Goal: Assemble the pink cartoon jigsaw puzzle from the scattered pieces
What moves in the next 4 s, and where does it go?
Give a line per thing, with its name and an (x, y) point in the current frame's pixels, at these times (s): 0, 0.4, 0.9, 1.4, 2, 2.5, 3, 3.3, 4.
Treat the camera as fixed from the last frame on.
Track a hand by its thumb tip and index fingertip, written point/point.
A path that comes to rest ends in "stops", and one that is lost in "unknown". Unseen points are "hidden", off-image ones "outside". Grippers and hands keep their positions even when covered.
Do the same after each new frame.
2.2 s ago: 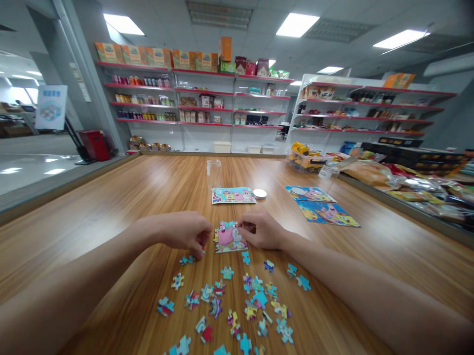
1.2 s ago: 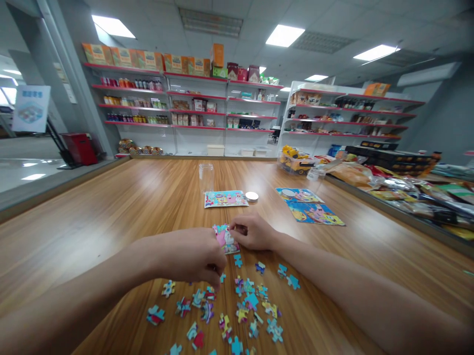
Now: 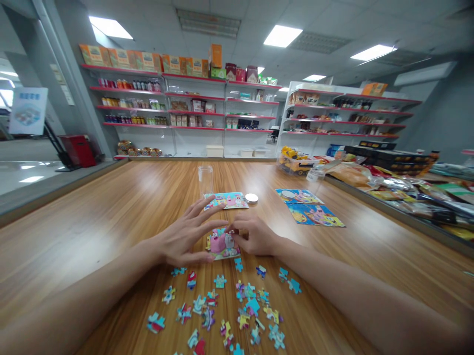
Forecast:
yellow and magenta puzzle piece: (226, 332) (226, 332) (226, 332) (226, 332) (231, 322) (225, 232) stops
left hand: (214, 259)/(228, 225) (210, 252)/(218, 242) (225, 311)/(228, 298) (222, 323)/(230, 327) (220, 316)/(227, 323) (224, 237)/(225, 238) (223, 231)/(220, 230) (222, 230)/(222, 227) (223, 236)/(223, 225)

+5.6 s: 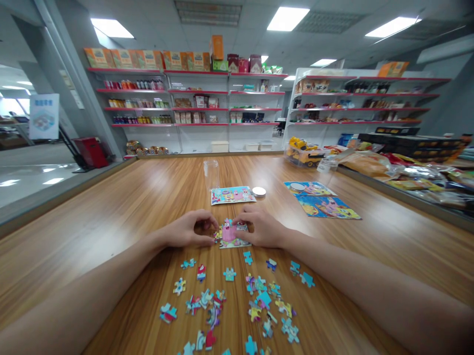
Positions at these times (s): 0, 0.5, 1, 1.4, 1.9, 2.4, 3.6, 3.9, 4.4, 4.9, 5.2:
left hand: (217, 243)/(217, 233) (218, 245)/(217, 232) (218, 243)/(215, 236) (219, 242)/(218, 235) (220, 241)/(216, 238) (218, 242)/(215, 238) (213, 220)/(220, 222) (215, 220)/(222, 221) (203, 208)/(207, 213) (196, 215)/(212, 207) (198, 223)/(223, 212)
right hand: (236, 234)/(233, 227) (236, 234)/(233, 227) (236, 234)/(233, 227) (237, 234)/(232, 227) (236, 235)/(232, 228) (236, 235)/(231, 227) (243, 221)/(235, 221) (243, 220)/(238, 223) (250, 209)/(244, 213) (253, 214)/(239, 216) (252, 219)/(238, 219)

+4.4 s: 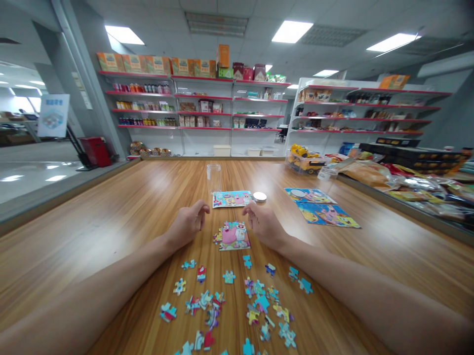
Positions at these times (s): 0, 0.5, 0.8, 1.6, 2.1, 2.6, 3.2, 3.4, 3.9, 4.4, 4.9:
yellow puzzle piece: (253, 316) (253, 316) (253, 316) (253, 316) (253, 316) (250, 322) (231, 225) (230, 226) (230, 226) (220, 219) (217, 219)
left hand: (204, 209)/(207, 215) (197, 216)/(213, 209) (199, 224)/(224, 214) (208, 226)/(226, 230) (219, 240)/(233, 247) (246, 325)/(258, 326) (229, 227)/(231, 233) (225, 226)/(225, 229) (230, 234)/(235, 229) (221, 219)/(222, 215) (217, 216)/(221, 216)
right hand: (250, 213)/(244, 217) (253, 218)/(239, 219) (251, 223)/(238, 222) (245, 225)/(236, 227) (243, 228)/(236, 230) (244, 229)/(235, 230) (242, 229)/(235, 230) (237, 230)/(234, 229) (233, 235)/(234, 238) (236, 232)/(230, 226) (235, 232)/(230, 230)

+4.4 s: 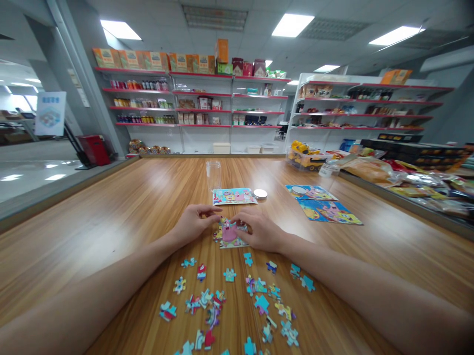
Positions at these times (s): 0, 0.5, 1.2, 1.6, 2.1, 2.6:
yellow puzzle piece: (221, 216) (217, 216) (220, 227) (222, 227) (222, 227) (214, 233)
left hand: (221, 217)/(223, 212) (217, 213)/(222, 213) (220, 219)/(224, 221) (222, 225)/(225, 223) (224, 230)/(226, 230) (216, 231)/(216, 231)
right hand: (237, 230)/(231, 224) (236, 230)/(231, 227) (236, 230)/(232, 228) (236, 230)/(232, 228) (237, 230)/(231, 228) (240, 228)/(241, 230)

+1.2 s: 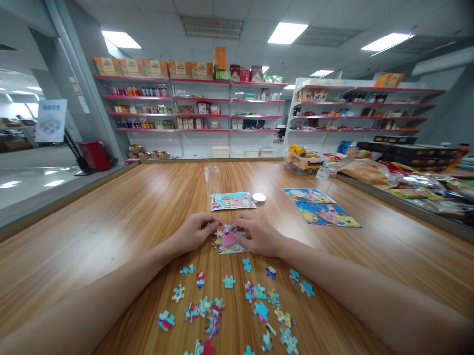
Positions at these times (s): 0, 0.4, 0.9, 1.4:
left hand: (219, 223)/(223, 226) (221, 230)/(224, 228) (223, 235)/(225, 234) (215, 235)/(215, 236)

